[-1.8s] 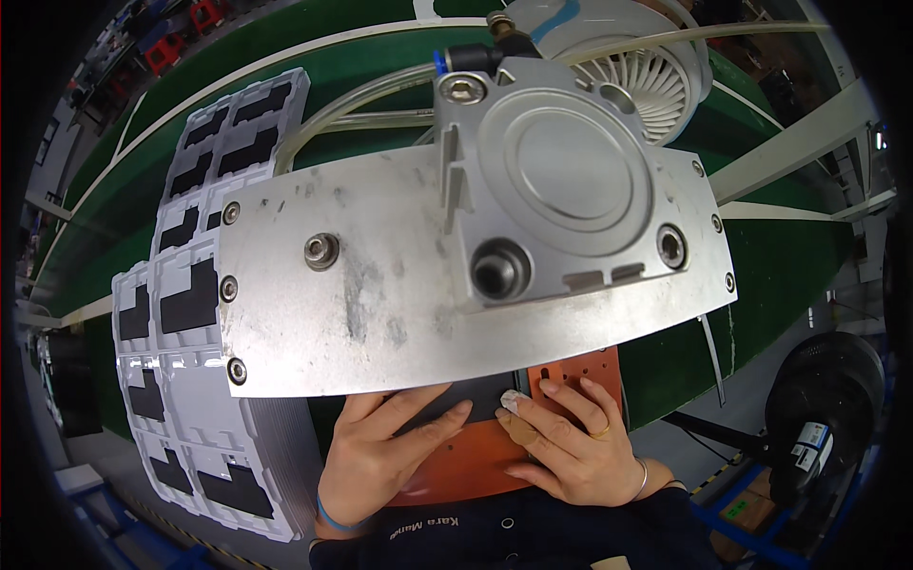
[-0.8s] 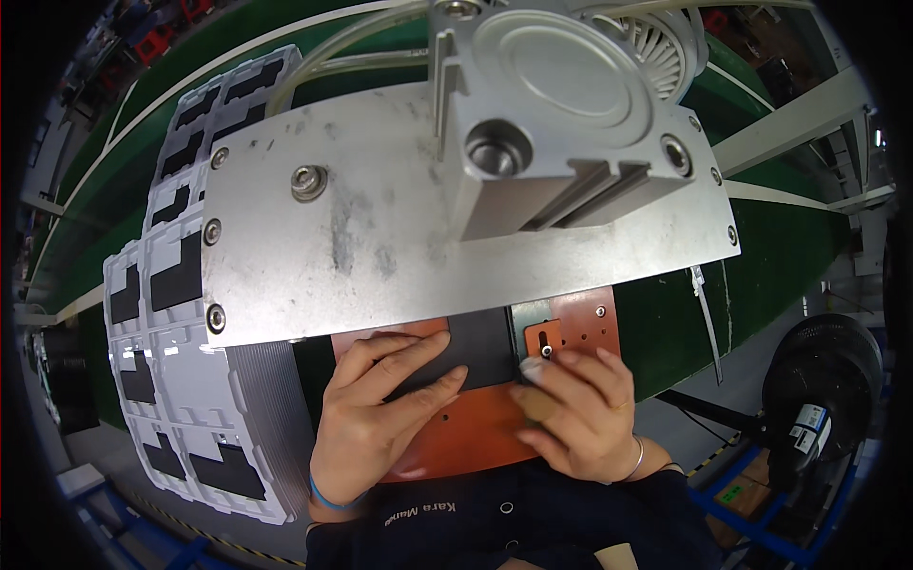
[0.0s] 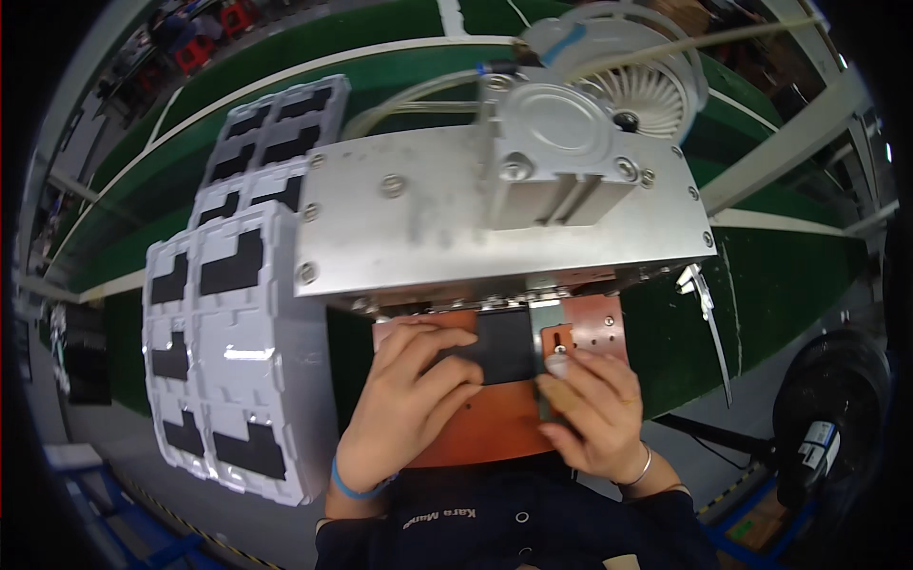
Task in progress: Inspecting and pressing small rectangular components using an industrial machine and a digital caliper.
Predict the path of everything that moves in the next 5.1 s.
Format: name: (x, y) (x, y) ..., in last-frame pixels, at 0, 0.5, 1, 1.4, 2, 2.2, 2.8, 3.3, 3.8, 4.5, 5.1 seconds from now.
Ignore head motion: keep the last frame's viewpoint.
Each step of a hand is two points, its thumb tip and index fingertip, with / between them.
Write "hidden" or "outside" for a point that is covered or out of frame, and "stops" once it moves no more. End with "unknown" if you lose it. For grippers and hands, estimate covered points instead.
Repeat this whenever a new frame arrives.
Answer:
black L-shaped battery cell: (488, 349) (247, 384) (233, 364) stops
black L-shaped battery cell: (168, 361) (168, 361) (175, 349) (180, 340) (467, 429) (466, 426) (478, 428) (474, 426) (489, 360) (484, 373) (483, 375)
left hand: (473, 389)/(473, 377) (260, 411)/(233, 384) (194, 335)/(197, 322) (190, 334)/(169, 336) (488, 415)/(442, 401) (475, 444)/(445, 407) (445, 466)/(465, 443) (441, 467)/(466, 443) (464, 403)/(479, 375) (467, 403)/(486, 374) (468, 401)/(487, 376)
right hand: (540, 423)/(544, 381) (579, 391)/(589, 355) (580, 380)/(584, 350) (574, 383)/(579, 357) (544, 403)/(550, 391) (521, 403)/(518, 389) (509, 398)/(503, 383) (549, 385)/(537, 374) (535, 424)/(530, 388) (519, 442)/(515, 399) (517, 443)/(516, 401)

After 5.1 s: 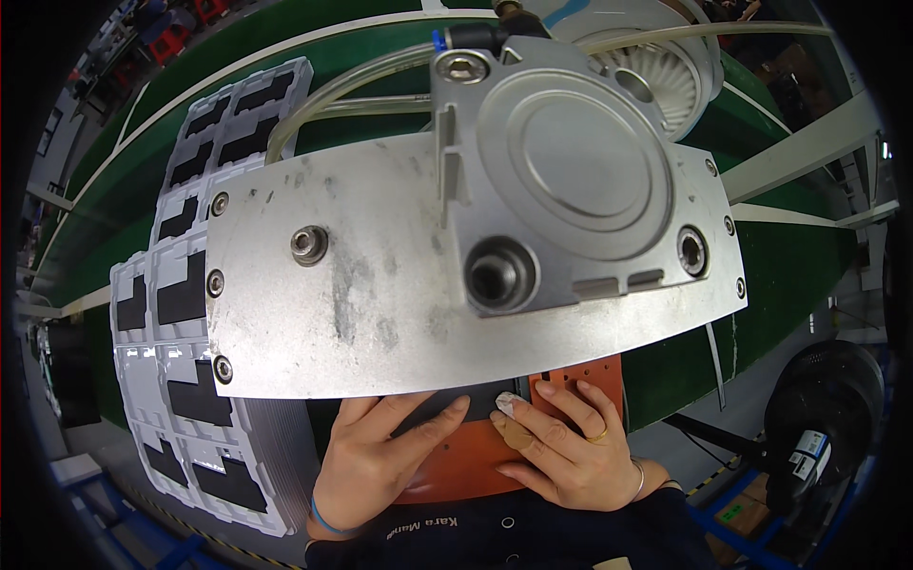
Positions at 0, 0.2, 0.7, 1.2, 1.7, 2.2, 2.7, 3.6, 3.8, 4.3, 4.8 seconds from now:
black L-shaped battery cell: (464, 399) (465, 397) (465, 402) (129, 393) (142, 389) stops
black L-shaped battery cell: (165, 463) (165, 463) (165, 463) (165, 463) (165, 463) (166, 469) (459, 461) (465, 454) (468, 454) (464, 424) (466, 378)
left hand: (447, 429)/(467, 406) (447, 429)/(467, 405) (442, 445)/(437, 437) (135, 404)/(132, 387) (137, 403)/(135, 397) (165, 441)/(153, 463) (460, 432)/(415, 449) (436, 489)/(456, 464) (434, 490)/(457, 464) (437, 459)/(456, 438) (441, 426)/(457, 398)
right hand: (503, 467)/(500, 425) (503, 466)/(501, 425) (538, 440)/(554, 404) (564, 405)/(570, 378) (572, 396)/(577, 370) (586, 408)/(602, 384) (532, 440)/(539, 432) (519, 423)/(510, 419) (519, 422)/(504, 414) (532, 437)/(529, 418) (514, 459)/(506, 415)

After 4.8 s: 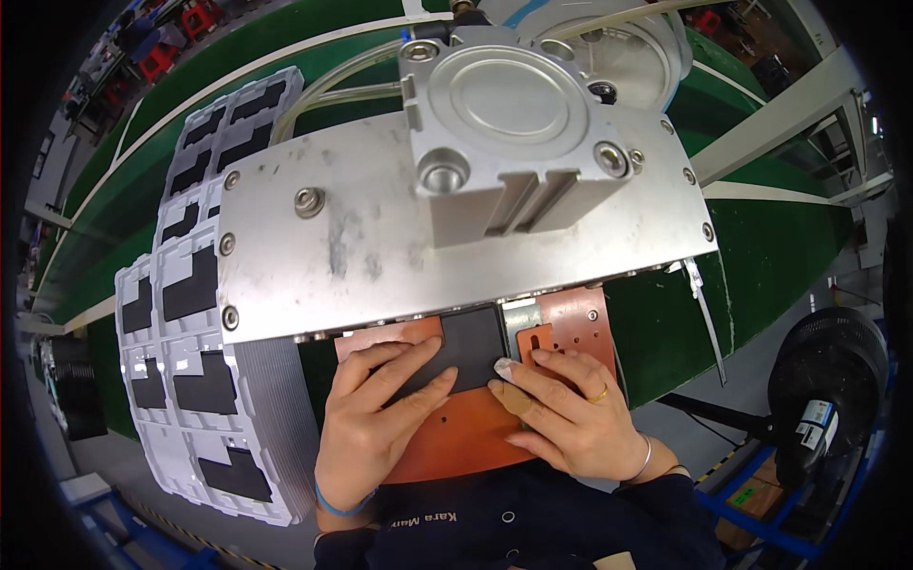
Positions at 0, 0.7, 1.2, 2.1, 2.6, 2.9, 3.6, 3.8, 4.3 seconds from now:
black L-shaped battery cell: (459, 352) (460, 373) (457, 381) (464, 376) (463, 360) (461, 362) (455, 382) (474, 421) (477, 516)
left hand: (438, 404)/(451, 373) (439, 413)/(456, 380) (443, 409)/(460, 381) (443, 405)/(460, 381) (444, 404)/(458, 377) (444, 406)/(459, 378) (436, 410)/(427, 404) (432, 426)/(414, 436) (448, 497)/(456, 408)
right hand: (513, 436)/(502, 390) (508, 447)/(500, 400) (505, 445)/(498, 401) (527, 437)/(542, 403) (535, 412)/(543, 389) (508, 426)/(500, 385) (536, 408)/(553, 357) (507, 419)/(518, 356) (532, 474)/(523, 469)

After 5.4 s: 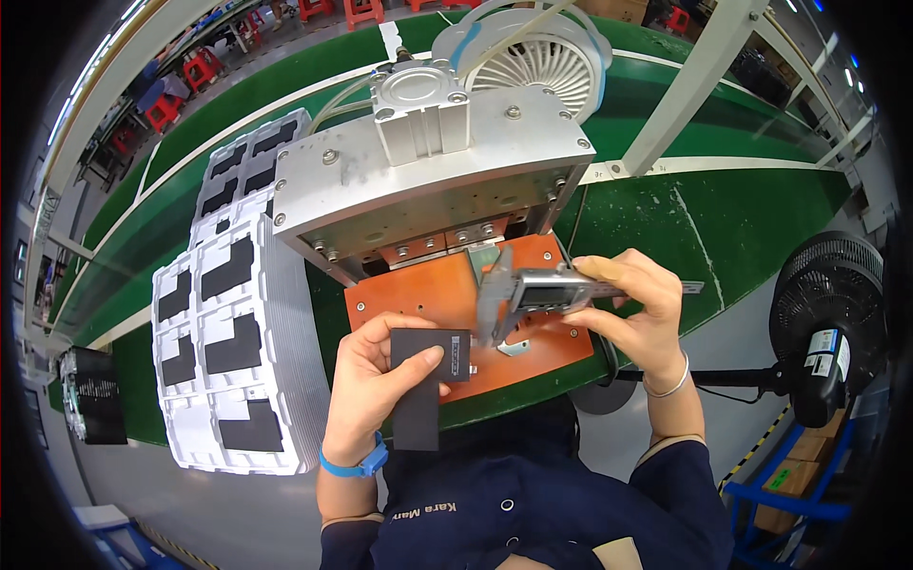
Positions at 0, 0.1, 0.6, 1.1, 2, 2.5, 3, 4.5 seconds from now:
black L-shaped battery cell: (421, 373) (421, 374) (420, 375) (418, 373) (414, 373) (162, 419) (193, 437) (193, 437)
digital caliper: (559, 291) (548, 294) (543, 295) (547, 307) (532, 319) (676, 236) (664, 249) (657, 265)
left hand: (438, 352)/(432, 329) (438, 352)/(433, 330) (436, 354)/(431, 331) (434, 350)/(429, 328) (435, 350)/(429, 327) (171, 432)/(164, 417) (226, 443)/(210, 421) (270, 447)/(235, 409)
right hand: (565, 319)/(576, 259) (555, 322)/(565, 263) (551, 322)/(561, 268) (553, 333)/(566, 282) (547, 343)/(558, 292) (674, 253)/(683, 232) (667, 256)/(675, 243) (357, 450)/(365, 445)

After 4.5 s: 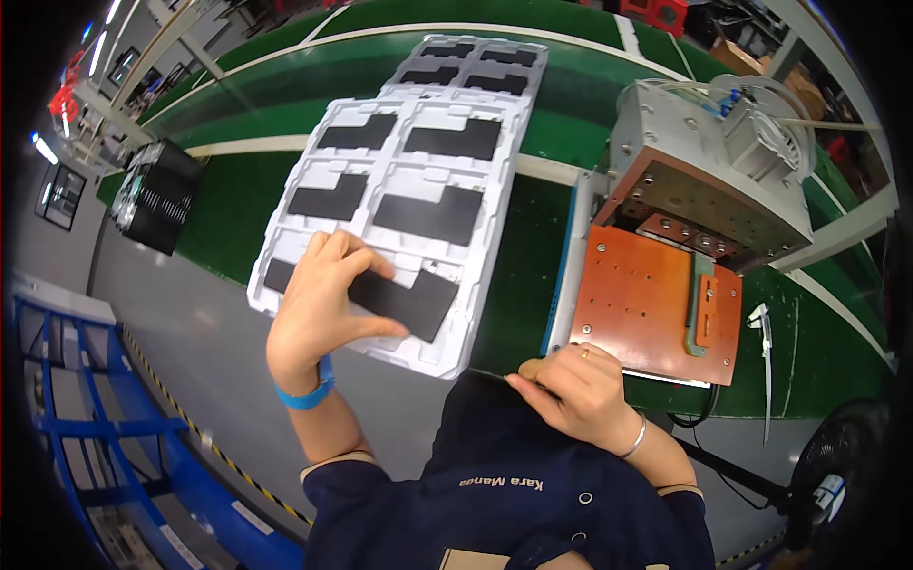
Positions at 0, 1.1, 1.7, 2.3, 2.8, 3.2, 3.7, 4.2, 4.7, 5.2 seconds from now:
black L-shaped battery cell: (405, 301) (630, 333) (636, 340) (630, 349) (626, 349) (636, 310) (623, 308) (613, 330) (615, 332) (619, 319)
left hand: (395, 332)/(382, 274) (614, 361)/(635, 328) (608, 361)/(636, 339) (606, 364)/(635, 344) (601, 365)/(637, 342) (629, 324)/(657, 303) (624, 319)/(646, 295) (621, 320)/(644, 300) (622, 319)/(644, 303) (623, 314)/(646, 290)
right hand: (513, 378)/(531, 375) (668, 318)/(668, 301) (686, 321)/(689, 307) (676, 324)/(666, 302) (691, 338)/(699, 302) (666, 366)/(677, 323) (660, 374)/(665, 325) (656, 380)/(661, 329) (661, 379)/(668, 330) (684, 368)/(701, 328)

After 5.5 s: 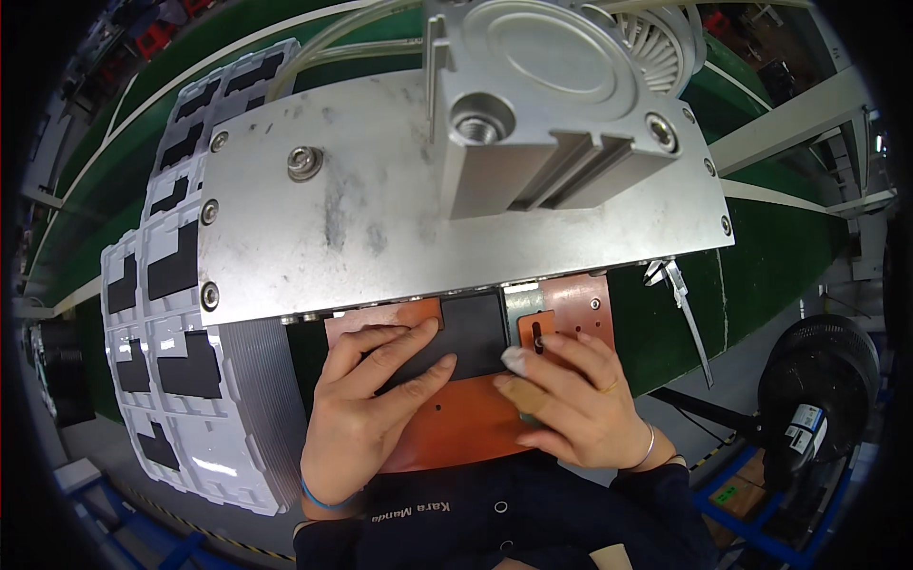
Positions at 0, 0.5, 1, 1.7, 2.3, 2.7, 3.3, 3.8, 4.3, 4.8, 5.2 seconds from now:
black L-shaped battery cell: (190, 370) (190, 370) (190, 370) (190, 370) (190, 370) (191, 363) (192, 89) (250, 110) (231, 121) stops
black L-shaped battery cell: (133, 369) (133, 369) (133, 369) (133, 369) (133, 369) (124, 363) (112, 132) (176, 125) (174, 148) stops
black L-shaped battery cell: (157, 446) (157, 446) (157, 446) (157, 446) (157, 446) (144, 448) (107, 222) (166, 191) (163, 201) stops
black L-shaped battery cell: (459, 342) (454, 334) (450, 353) (259, 407) (251, 414) (238, 427) (193, 183) (240, 176) (209, 181) (209, 181) hidden
black L-shaped battery cell: hidden hidden hidden hidden hidden hidden (140, 282) (140, 282) (140, 282) (130, 277) (364, 468)
white plastic six-slot tray: (161, 356) (161, 356) (161, 356) (161, 356) (181, 333) (169, 334) (162, 112) (214, 121) (203, 133) stops
left hand: (431, 394)/(449, 360) (431, 390)/(450, 362) (419, 418)/(411, 412) (227, 450)/(214, 431) (132, 410)/(133, 410) (101, 381)/(118, 374) (78, 176)/(95, 159) (141, 145)/(150, 145) (138, 203)/(130, 217) (131, 261)/(123, 281) (391, 464)/(330, 473)
right hand: (515, 434)/(508, 380) (504, 430)/(491, 378) (523, 412)/(557, 333) (487, 445)/(483, 416) (449, 463)/(433, 450) (448, 453)/(436, 440) (439, 461)/(429, 438) (445, 482)/(442, 456) (450, 483)/(449, 455) (487, 458)/(485, 444) (551, 417)/(557, 399)

